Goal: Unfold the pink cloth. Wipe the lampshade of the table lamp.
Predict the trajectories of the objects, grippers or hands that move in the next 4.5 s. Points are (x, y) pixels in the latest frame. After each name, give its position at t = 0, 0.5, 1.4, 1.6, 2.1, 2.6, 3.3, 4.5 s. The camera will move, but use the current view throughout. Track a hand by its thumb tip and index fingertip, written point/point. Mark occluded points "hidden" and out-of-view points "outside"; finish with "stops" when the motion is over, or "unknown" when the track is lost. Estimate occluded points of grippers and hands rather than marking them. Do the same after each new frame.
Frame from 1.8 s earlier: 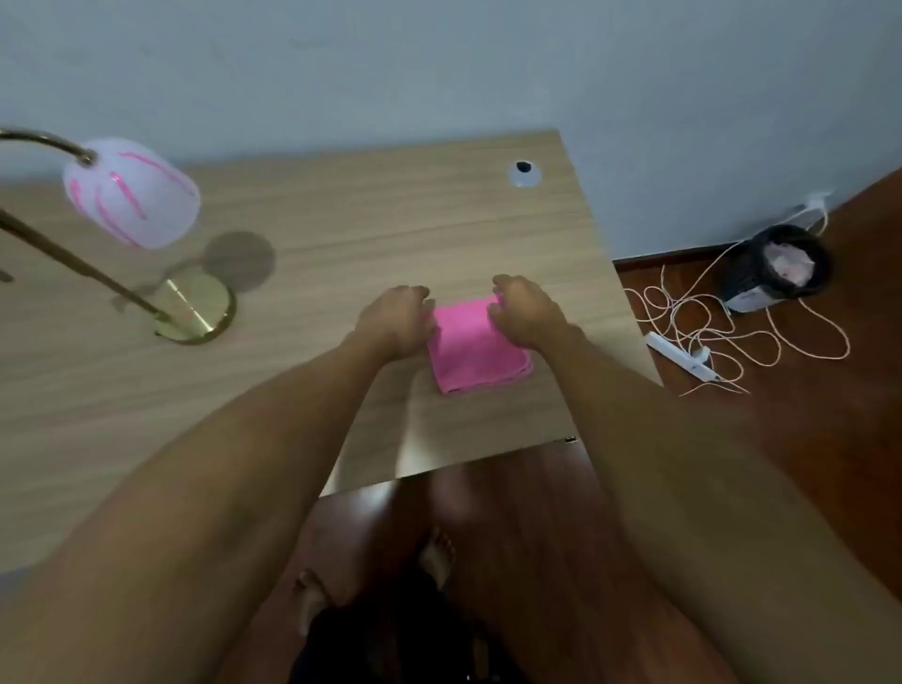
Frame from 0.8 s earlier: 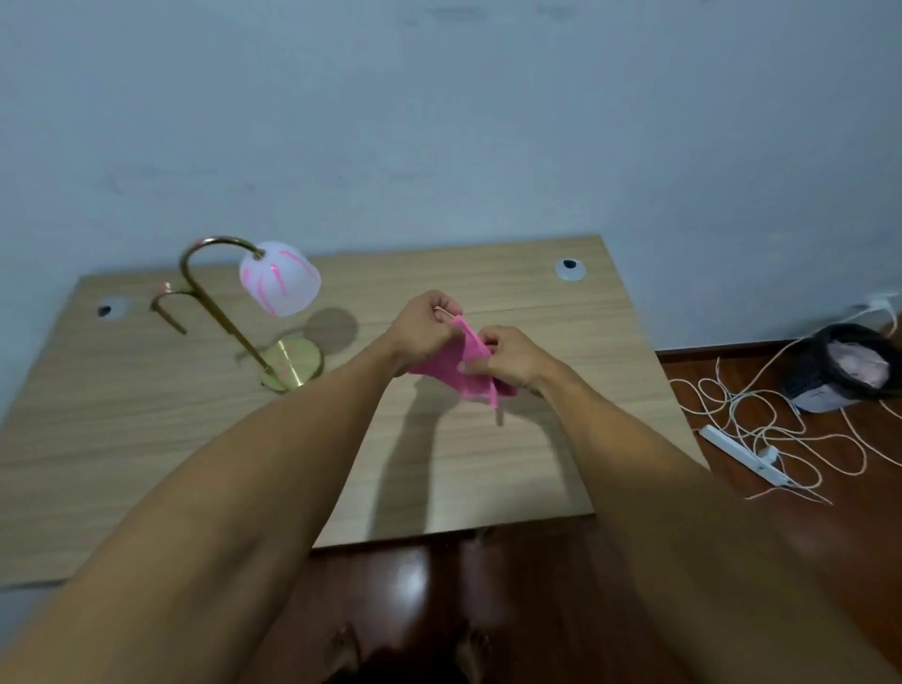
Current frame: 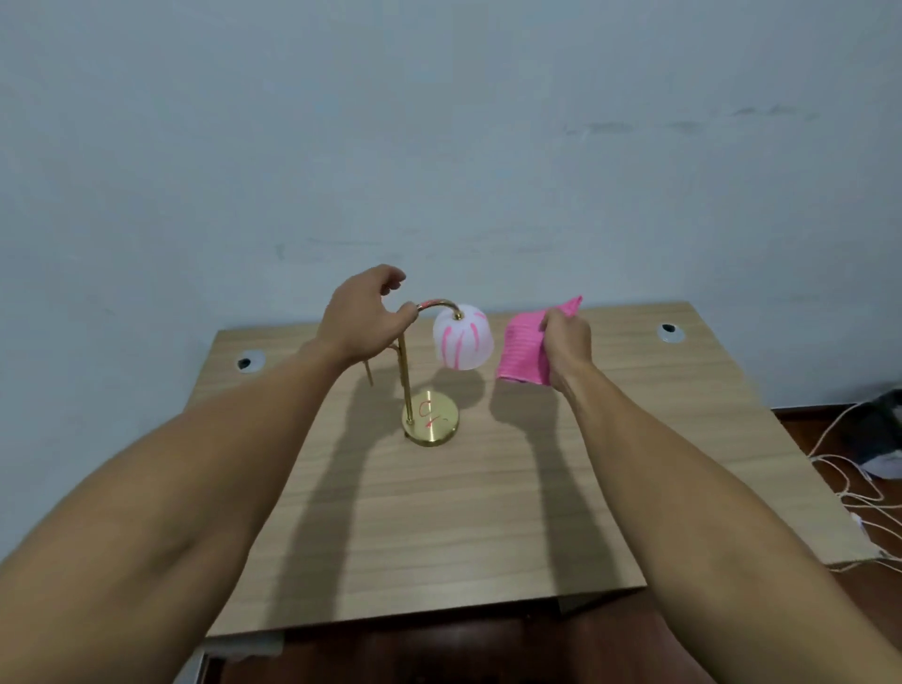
pink cloth: (528, 346) (469, 312) (469, 322) (479, 319) (472, 315) (474, 333) (474, 313) (483, 341)
left hand: (415, 305)/(402, 284) (409, 316)/(392, 334) stops
right hand: (546, 326)/(545, 327) (464, 325)/(457, 305) (459, 346)/(475, 309) (469, 338)/(482, 306) (460, 336)/(478, 304) (448, 370)/(478, 331) (442, 336)/(479, 307) (468, 353)/(487, 324)

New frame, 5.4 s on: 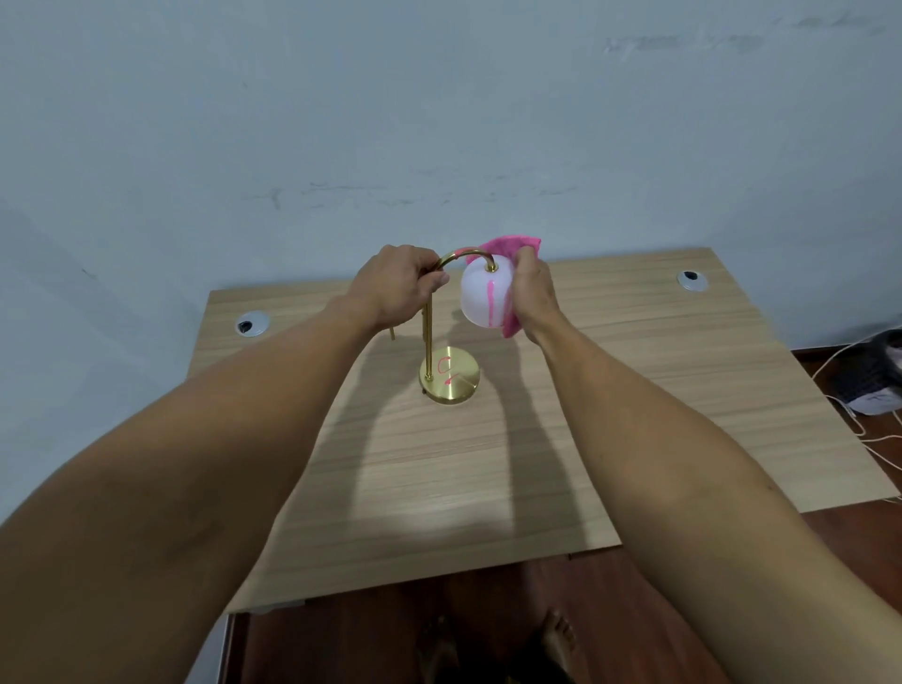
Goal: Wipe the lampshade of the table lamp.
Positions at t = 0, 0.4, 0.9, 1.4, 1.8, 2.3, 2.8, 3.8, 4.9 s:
pink cloth: (513, 268) (509, 274) (499, 294) (502, 326) (552, 371) (497, 352) (521, 287) (497, 342) (527, 357)
right hand: (520, 252)/(484, 265) (490, 312)/(500, 261) (477, 353)/(474, 300) (493, 380)/(488, 329) (581, 336)/(552, 345) (509, 338)/(489, 351) (485, 319)/(500, 271) (493, 387)/(488, 338) (501, 364)/(497, 359)

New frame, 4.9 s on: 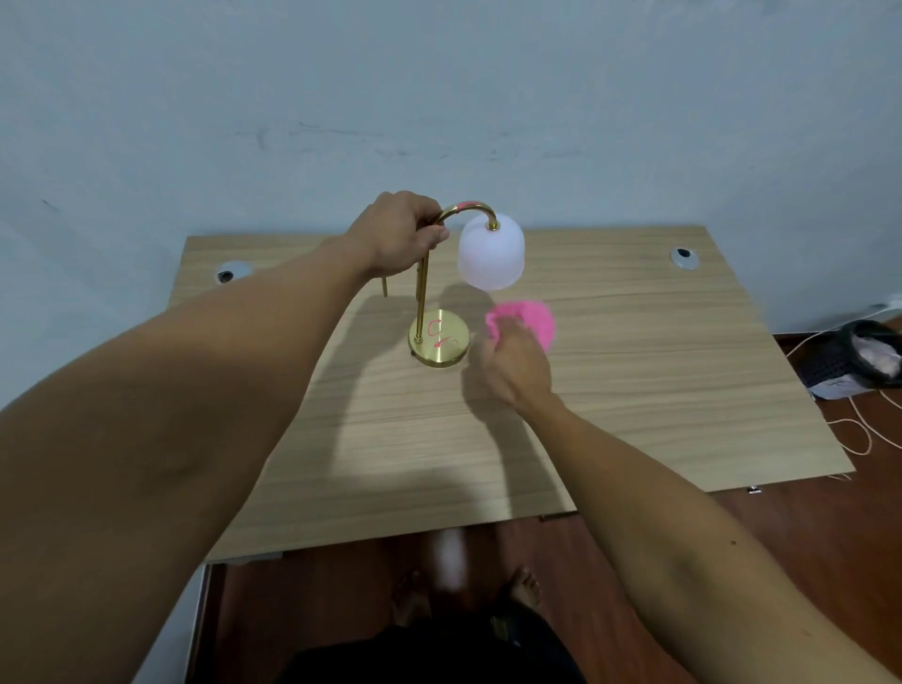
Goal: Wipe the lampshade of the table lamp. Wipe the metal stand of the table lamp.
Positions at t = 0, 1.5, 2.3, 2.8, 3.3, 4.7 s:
pink cloth: (521, 322) (513, 353) (525, 303) (493, 309) (509, 308) (498, 215)
left hand: (440, 231)/(432, 243) (441, 231)/(431, 244) (441, 232)/(431, 245) (440, 232)/(432, 244) (440, 233)/(431, 246) (429, 249)/(428, 246)
right hand: (495, 327)/(490, 323) (546, 321)/(528, 327) (542, 286)/(521, 289) (471, 349)/(490, 301) (540, 287)/(524, 282) (462, 203)/(483, 174)

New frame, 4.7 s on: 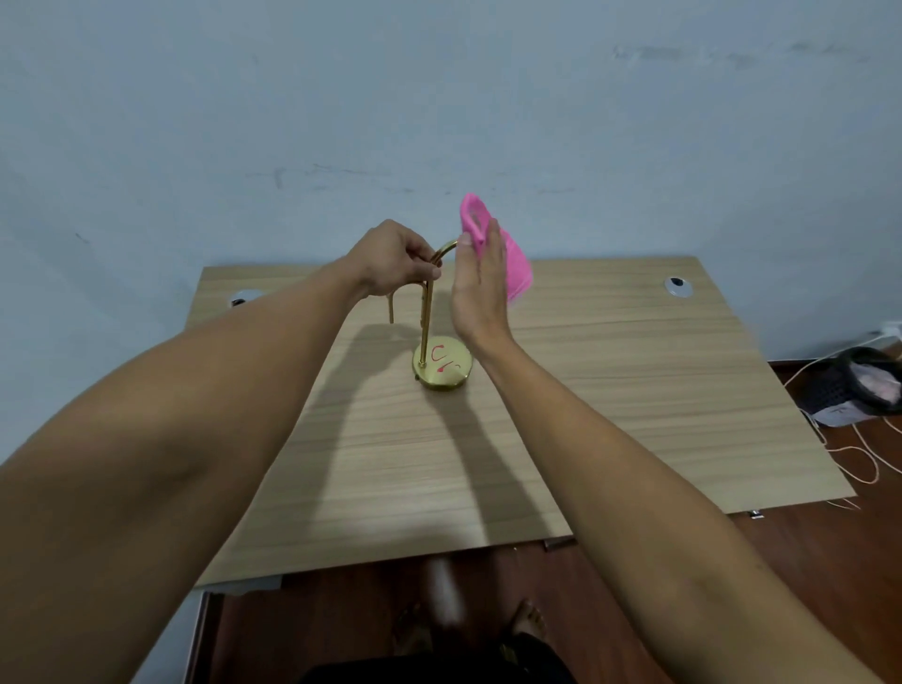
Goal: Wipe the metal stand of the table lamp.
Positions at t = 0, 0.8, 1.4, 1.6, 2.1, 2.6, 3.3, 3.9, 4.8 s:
pink cloth: (498, 247) (489, 241) (471, 265) (473, 259) (466, 261) (462, 267) stops
right hand: (464, 236)/(483, 210) (467, 212)/(455, 218) (487, 244)/(477, 257) (487, 230)/(473, 247) (469, 233)/(455, 264) (460, 265)/(443, 243) (472, 251)/(454, 237) (470, 249)/(455, 243) (468, 244)/(460, 236)

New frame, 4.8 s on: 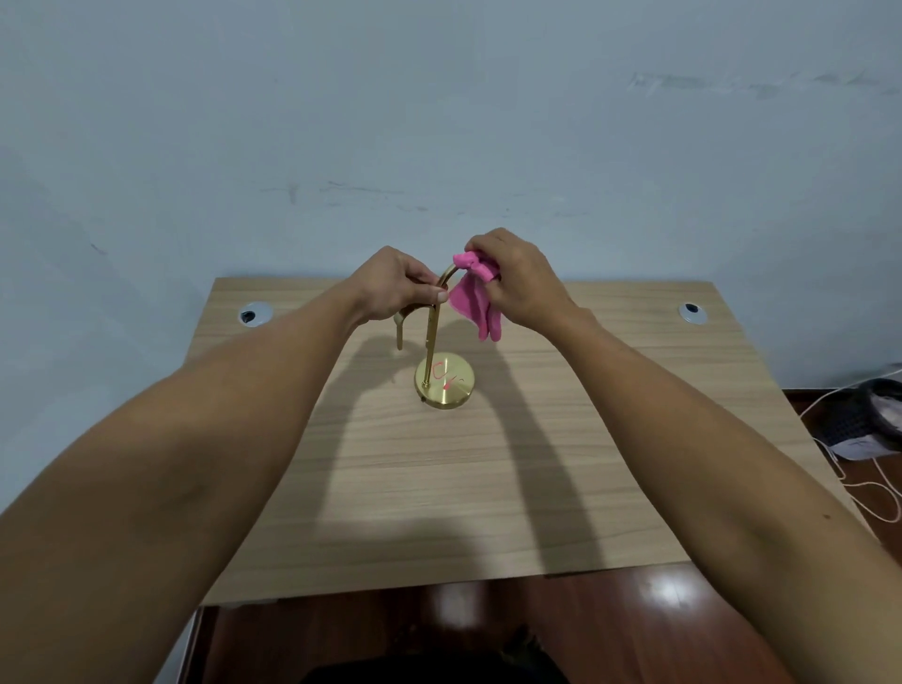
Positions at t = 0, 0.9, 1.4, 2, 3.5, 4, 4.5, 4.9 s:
pink cloth: (476, 296) (475, 299) (478, 298) (425, 302) (430, 354) (426, 340) (465, 373) (434, 310)
brass table lamp with white shade: (435, 320) (435, 319) (434, 318) (454, 303) (444, 313) (448, 308) (445, 324) (441, 324)
left hand: (443, 299)/(440, 295) (442, 300)/(439, 298) (410, 357)/(395, 321) (408, 351)/(408, 341) (409, 358)/(406, 351) stops
right hand: (479, 270)/(471, 261) (484, 269)/(476, 258) (488, 267)/(481, 250) (423, 331)/(416, 303) (441, 357)/(426, 316) (423, 351)/(428, 317) (486, 358)/(478, 343) (446, 317)/(435, 306)

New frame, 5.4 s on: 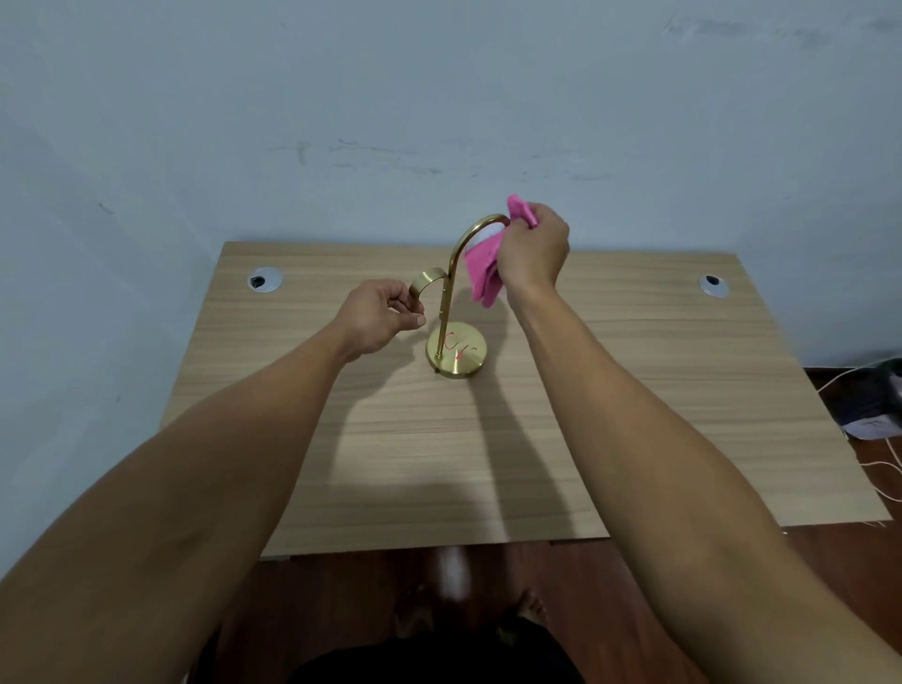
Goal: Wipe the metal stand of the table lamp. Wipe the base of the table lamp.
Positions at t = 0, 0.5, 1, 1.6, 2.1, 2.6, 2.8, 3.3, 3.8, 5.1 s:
pink cloth: (492, 257) (467, 321) (449, 356) (472, 386) (496, 361) (467, 338) (470, 341) (469, 339) (475, 342) (474, 347)
brass table lamp with white shade: (452, 286) (463, 279) (455, 278) (465, 297) (465, 304) (459, 301) (456, 302) (457, 299) stops
left hand: (422, 325)/(418, 316) (430, 323)/(426, 316) (410, 312)/(416, 311) (417, 306)/(420, 299) (450, 386)/(426, 352) (480, 378)/(448, 337) (474, 384)/(442, 335) stops
right hand: (524, 230)/(508, 210) (484, 310)/(462, 293) (457, 326)/(445, 288) (489, 368)/(478, 336) (516, 335)/(500, 342) (467, 356)/(455, 339) (480, 359)/(465, 344) (477, 365)/(461, 346) (483, 364)/(471, 340) (490, 375)/(472, 358)

